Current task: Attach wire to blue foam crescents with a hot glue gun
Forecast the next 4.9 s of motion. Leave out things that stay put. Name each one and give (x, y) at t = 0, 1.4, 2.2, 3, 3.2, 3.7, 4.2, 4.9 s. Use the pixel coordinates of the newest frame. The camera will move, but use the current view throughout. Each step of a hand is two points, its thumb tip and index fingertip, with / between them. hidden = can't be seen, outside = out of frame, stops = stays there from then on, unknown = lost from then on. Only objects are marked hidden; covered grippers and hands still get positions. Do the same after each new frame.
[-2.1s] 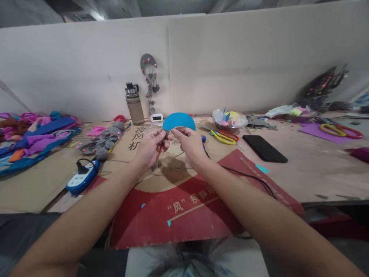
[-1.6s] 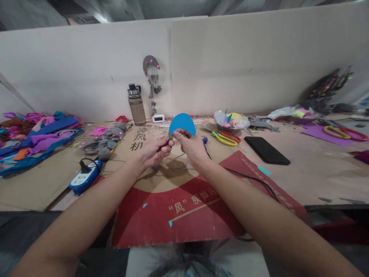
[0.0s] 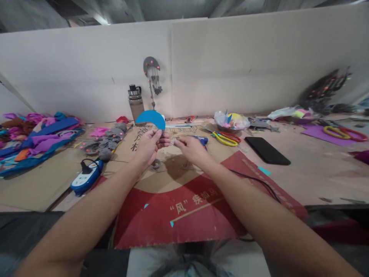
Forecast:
blue foam crescent: (152, 117) (148, 114) (145, 113) (145, 112) (143, 112) (150, 114) (156, 115) (165, 118)
blue hot glue gun: (201, 141) (177, 128) (177, 129) (177, 128) (179, 127) (192, 141) (201, 142) (201, 142)
thin brown twine wire: (172, 155) (168, 155) (168, 154) (168, 154) (168, 154) (171, 155) (183, 159) (181, 156)
left hand: (162, 131)/(164, 134) (159, 130)/(159, 135) (157, 129)/(158, 134) (158, 129)/(158, 134) (155, 127)/(156, 132) (161, 130)/(164, 133) (168, 132)/(170, 136) (172, 134)/(172, 141)
right hand: (176, 141)/(176, 148) (179, 141)/(175, 133) (178, 140)/(176, 132) (179, 140)/(176, 133) (179, 140)/(177, 132) (194, 138)/(201, 140) (173, 134)/(174, 138) (175, 133)/(178, 137)

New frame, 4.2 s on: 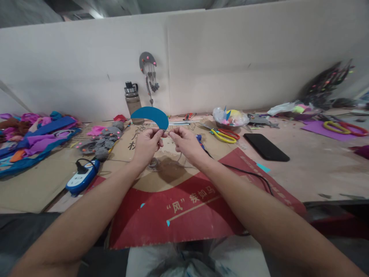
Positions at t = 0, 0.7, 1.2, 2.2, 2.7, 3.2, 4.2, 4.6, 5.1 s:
blue foam crescent: (152, 113) (160, 115) (166, 132) (180, 119) (178, 120) (170, 114) (163, 117) (165, 124) (162, 125)
blue hot glue gun: (199, 138) (199, 138) (199, 138) (199, 138) (199, 138) (199, 138) (202, 118) (203, 111) (182, 118)
thin brown twine wire: (179, 157) (178, 155) (178, 156) (176, 155) (175, 155) (169, 155) (168, 155) (171, 155) (171, 155)
left hand: (164, 130)/(166, 134) (168, 132)/(168, 140) (170, 140)/(169, 141) (169, 135)/(170, 135) (167, 133)/(168, 135) (160, 130)/(162, 132) (155, 128)/(156, 132) (158, 134)/(158, 137) (157, 133)/(157, 137)
right hand: (169, 132)/(170, 136) (171, 131)/(175, 135) (170, 136)/(168, 131) (171, 134)/(172, 133) (173, 134)/(173, 138) (169, 146)/(171, 151) unknown

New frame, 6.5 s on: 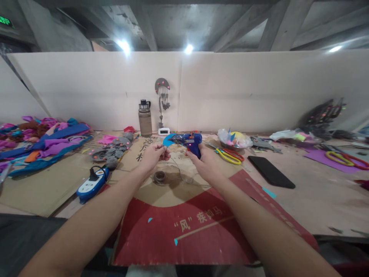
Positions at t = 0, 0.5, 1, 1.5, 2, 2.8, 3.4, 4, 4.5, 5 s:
blue hot glue gun: (191, 141) (187, 144) (187, 145) (188, 144) (188, 145) (189, 144) (189, 144) (190, 144) (196, 151) (209, 157)
thin brown twine wire: (178, 168) (177, 169) (178, 169) (177, 169) (178, 169) (177, 169) (176, 169) (173, 167) (174, 170) (170, 164)
right hand: (188, 151)/(189, 148) (185, 154)/(185, 149) (185, 154)/(184, 147) (186, 155)/(185, 146) (186, 155)/(186, 147) (187, 154)/(186, 146) (186, 154)/(186, 146) (188, 153)/(187, 145) (196, 156)/(198, 157) (174, 150)/(177, 144)

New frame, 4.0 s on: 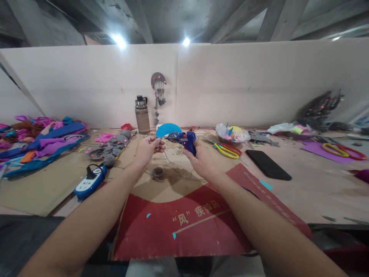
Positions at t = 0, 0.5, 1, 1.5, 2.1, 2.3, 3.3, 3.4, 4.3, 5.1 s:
blue foam crescent: (168, 128) (170, 130) (172, 134) (172, 133) (177, 132) (177, 131) (176, 133) (177, 133) (182, 130) (173, 136)
blue hot glue gun: (186, 139) (192, 146) (204, 155) stops
thin brown twine wire: (171, 163) (172, 166) (167, 161) (170, 161) (166, 165) (166, 164) (176, 164) (177, 164) (179, 163) (180, 168)
left hand: (162, 139)/(162, 142) (163, 139)/(162, 142) (166, 142)/(165, 143) (164, 141)/(164, 143) (168, 141)/(168, 142) (167, 141)/(167, 142) (168, 141)/(168, 144) (169, 141)/(168, 144) (171, 141)/(171, 145) (178, 147)/(173, 146)
right hand: (185, 149)/(184, 140) (193, 152)/(196, 153) (171, 146)/(174, 140) (166, 146)/(168, 145) (167, 140)/(166, 142) (167, 140)/(165, 146) (171, 141)/(171, 145) (173, 140)/(173, 144) (175, 139)/(174, 142) (175, 141)/(174, 146)

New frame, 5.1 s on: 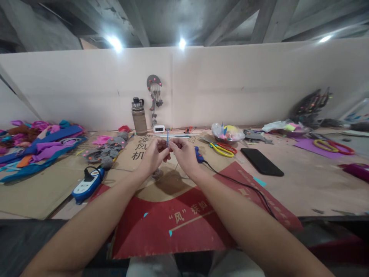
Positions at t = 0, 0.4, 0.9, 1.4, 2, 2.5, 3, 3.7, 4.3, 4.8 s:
blue foam crescent: (168, 137) (155, 135) (157, 132) (159, 129) (156, 129) (159, 127) (160, 131) (175, 131) stops
left hand: (173, 147)/(168, 147) (170, 144)/(166, 148) (171, 146)/(166, 148) (169, 144)/(169, 145) (166, 142)/(165, 144) (168, 141)/(167, 145) (168, 143)/(167, 145) (171, 146)/(174, 147) (168, 144)/(169, 145) (169, 144)/(169, 145)

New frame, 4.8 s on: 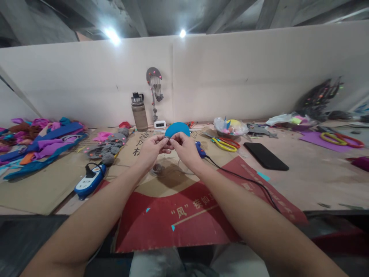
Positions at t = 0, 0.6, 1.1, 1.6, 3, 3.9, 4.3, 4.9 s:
blue foam crescent: (178, 128) (145, 114) (149, 117) (167, 125) (163, 125) (163, 126) (162, 124) (161, 123)
blue hot glue gun: (199, 148) (199, 148) (199, 148) (189, 143) (167, 133) (168, 133) stops
thin brown twine wire: (178, 162) (143, 168) (168, 177) (176, 175) (174, 178) stops
left hand: (170, 139)/(170, 140) (137, 127)/(137, 128) (141, 129)/(141, 130) (157, 134)/(158, 137) (159, 134)/(158, 139) (159, 134)/(158, 139) (157, 133)/(156, 137) (155, 132)/(155, 136)
right hand: (172, 139)/(172, 142) (170, 139)/(170, 144) (188, 137)/(193, 144) (193, 149)/(193, 148) (176, 144)/(174, 139) (175, 144)/(173, 137) stops

